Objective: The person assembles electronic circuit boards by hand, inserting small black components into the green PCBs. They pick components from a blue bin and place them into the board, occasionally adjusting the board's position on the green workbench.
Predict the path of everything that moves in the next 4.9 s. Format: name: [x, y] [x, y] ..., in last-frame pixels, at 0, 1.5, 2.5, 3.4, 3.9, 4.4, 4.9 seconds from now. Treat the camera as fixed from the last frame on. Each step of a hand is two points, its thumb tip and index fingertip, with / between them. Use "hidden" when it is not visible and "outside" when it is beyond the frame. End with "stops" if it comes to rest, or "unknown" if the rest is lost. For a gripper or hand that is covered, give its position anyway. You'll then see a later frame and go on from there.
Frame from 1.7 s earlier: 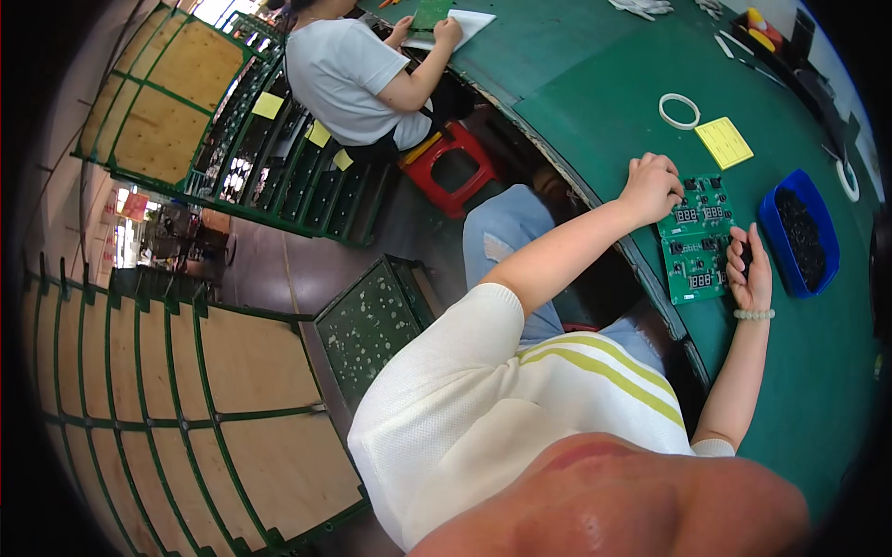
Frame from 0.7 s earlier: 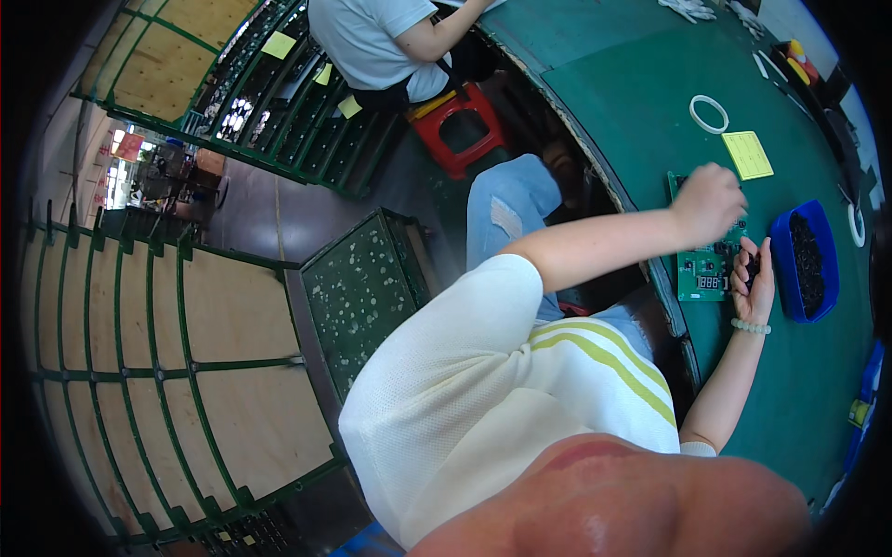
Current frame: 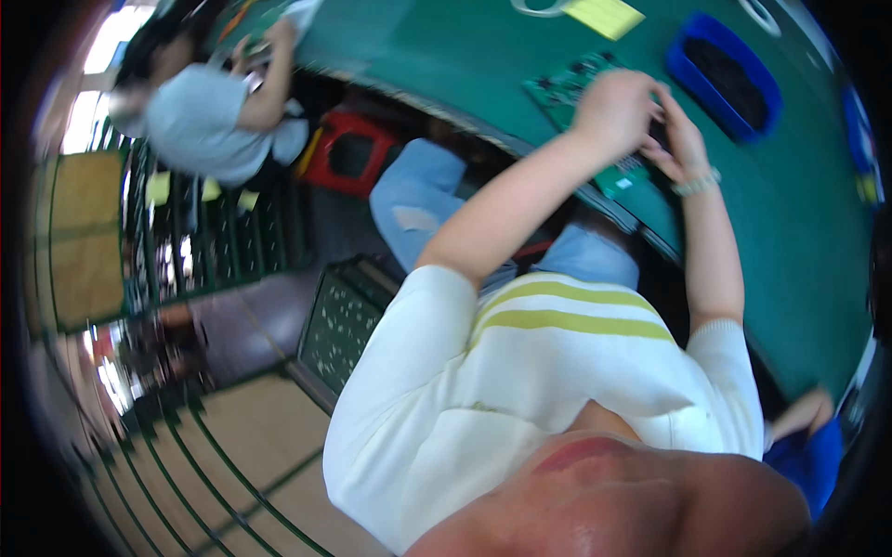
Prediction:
handful of small black components: [658, 134] [656, 132] [674, 119] [673, 123] [669, 128] [665, 132] [660, 137]
left hand: [648, 106]/[656, 93] [568, 93]/[570, 89] [614, 126]/[618, 117] [609, 147]/[608, 142] [612, 152]/[611, 132] [601, 168]/[598, 129] [627, 142]/[628, 122]
right hand: [663, 89]/[638, 97] [640, 103]/[628, 98] [672, 96]/[648, 87] [664, 93]/[648, 86] [633, 135]/[640, 131] [638, 139]/[642, 135] [648, 111]/[626, 113]

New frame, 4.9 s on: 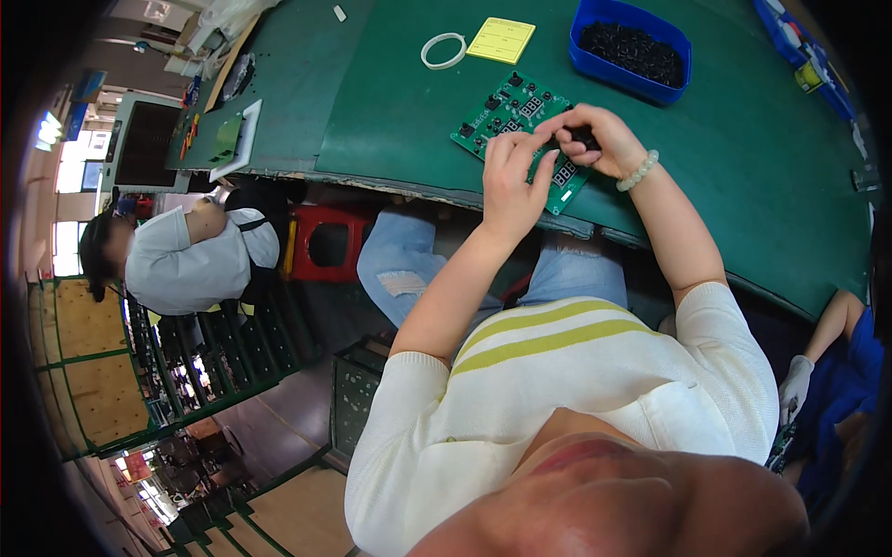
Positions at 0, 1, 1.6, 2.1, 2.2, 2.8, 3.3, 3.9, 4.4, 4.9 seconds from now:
left hand: [552, 156]/[546, 137] [526, 181]/[526, 171] [529, 196]/[528, 188] [537, 172]/[532, 162] [545, 151]/[540, 139] [500, 104]/[501, 96] stops
right hand: [563, 117]/[545, 128] [564, 123]/[536, 124] [557, 111]/[542, 116] [552, 113]/[557, 127] [548, 119]/[554, 134] [570, 101]/[550, 103] [560, 101]/[548, 103] [559, 102]/[546, 100] [561, 98]/[552, 97] [566, 83]/[563, 93]

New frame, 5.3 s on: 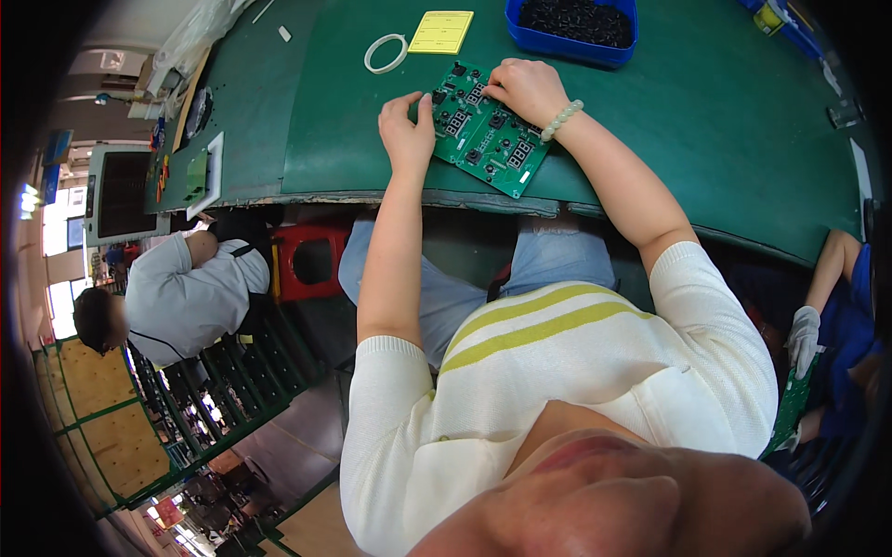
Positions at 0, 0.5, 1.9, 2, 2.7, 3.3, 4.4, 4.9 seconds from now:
left hand: [426, 100]/[421, 98] [433, 124]/[434, 119] [449, 121]/[457, 108] [448, 119]/[455, 106] [544, 103]/[539, 103] [466, 88]/[466, 83] [463, 114]/[464, 110] [464, 115]/[463, 111]
right hand: [487, 93]/[501, 90] [490, 99]/[504, 96] [505, 99]/[507, 99] [505, 99]/[508, 99] [536, 68]/[519, 68] [522, 59]/[525, 63] [508, 71]/[490, 72] [503, 78]/[494, 76]

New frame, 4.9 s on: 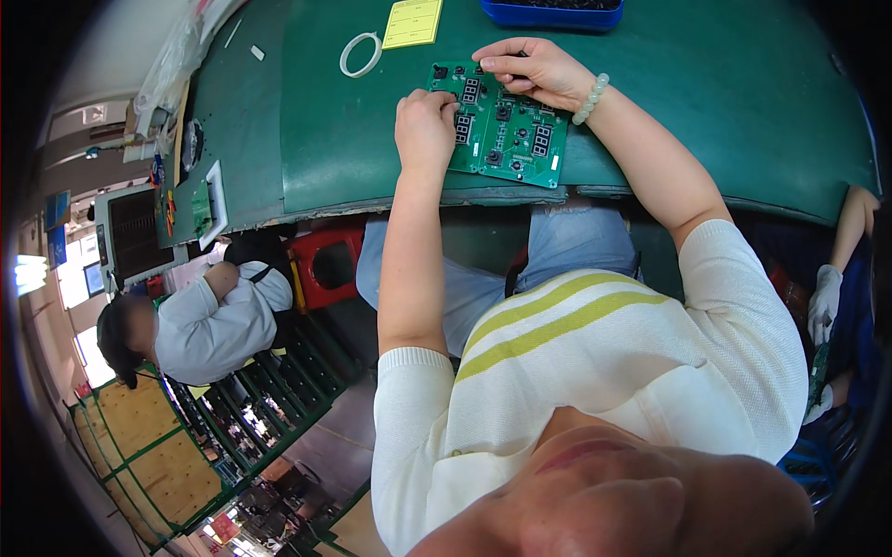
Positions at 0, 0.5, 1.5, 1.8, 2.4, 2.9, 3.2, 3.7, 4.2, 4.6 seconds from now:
handful of small black components: [517, 75] hidden hidden hidden [519, 54] [524, 52] [527, 50] [531, 48] [542, 41] [539, 40]
left hand: [453, 105]/[451, 101] [443, 94]/[438, 91] [452, 103]/[446, 100] [454, 106]/[448, 102] [464, 94]/[458, 86] [528, 79]/[521, 77] [528, 82]/[520, 77] [481, 88]/[479, 83] [492, 105]/[488, 104] [493, 105]/[484, 104]
right hand: [485, 62]/[476, 61] [479, 94]/[484, 86] [489, 99]/[490, 91] [493, 97]/[488, 91] [495, 37]/[481, 51] [512, 36]/[490, 39] [510, 36]/[486, 40] [520, 25]/[498, 25] [526, 21]/[506, 18] [523, 19]/[497, 17]

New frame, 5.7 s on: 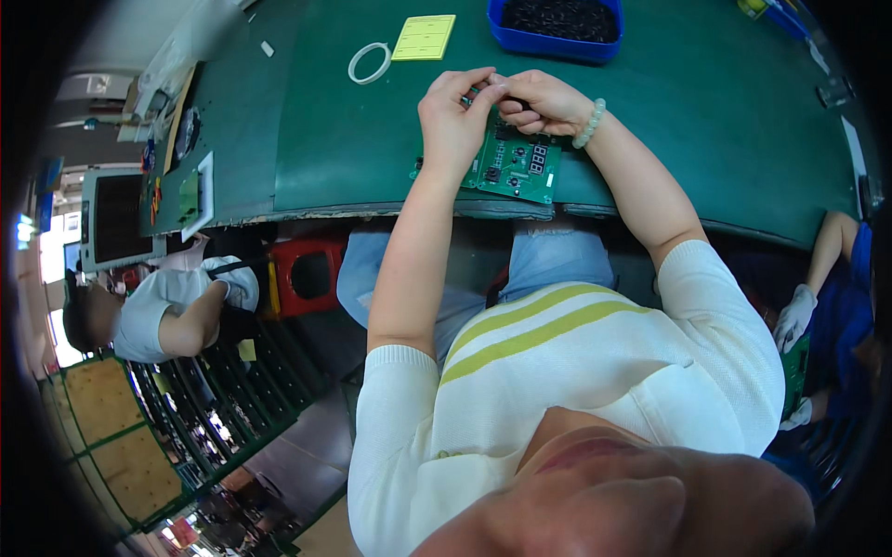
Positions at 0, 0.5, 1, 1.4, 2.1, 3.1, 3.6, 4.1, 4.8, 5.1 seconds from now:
handful of small black components: [520, 104] [521, 99] [536, 71] [536, 70] hidden [521, 76] stops
left hand: [493, 89]/[487, 73] [467, 84]/[465, 74] [450, 96]/[447, 90] [454, 97]/[451, 92] [479, 77]/[472, 69] [444, 102]/[442, 97] [462, 99]/[462, 96] [486, 69]/[477, 61] [481, 88]/[478, 81] [487, 92]/[490, 85]
right hand: [492, 81]/[490, 102] [497, 65]/[480, 97] [522, 48]/[504, 48] [519, 49]/[501, 47] [492, 64]/[491, 70] [498, 63]/[493, 66] [496, 62]/[490, 64] [492, 59]/[493, 71] [500, 56]/[487, 58] [498, 63]/[487, 60]

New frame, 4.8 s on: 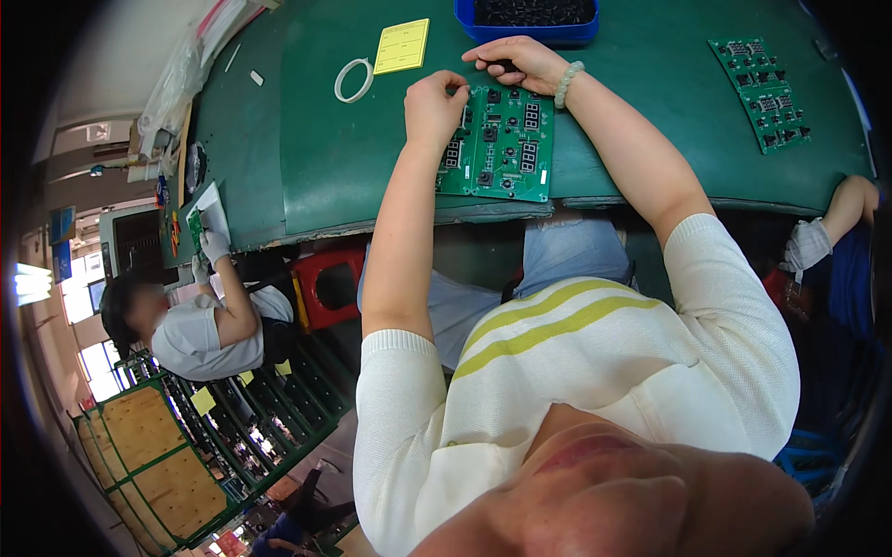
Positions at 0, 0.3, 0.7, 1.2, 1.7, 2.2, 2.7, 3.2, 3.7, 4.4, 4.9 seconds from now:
green circuit board with digit displays: [479, 141] [479, 141] [479, 141] [479, 141] [480, 143] [459, 140] [445, 133] [442, 131] [438, 127] stops
handful of small black components: [503, 65] [505, 69] [506, 71] hidden hidden hidden hidden hidden [508, 91] [494, 114] [506, 96]
left hand: [466, 89]/[462, 82] [473, 92]/[475, 84] [473, 91]/[475, 86] [473, 91]/[468, 78] [517, 173]/[472, 135] [444, 157]/[396, 133] [422, 144]/[378, 120] [394, 127]/[385, 113] [377, 133]/[372, 125] [461, 120]/[455, 115] [427, 163]/[424, 155]
right hand: [479, 53]/[467, 57] [479, 60]/[468, 59] [476, 63]/[469, 61] [512, 99]/[513, 88] [519, 101]/[515, 93] [501, 116]/[502, 112] [488, 124]/[491, 118] [485, 121]/[489, 116] [479, 77]/[470, 89] [462, 87]/[464, 123] [482, 82]/[461, 90]

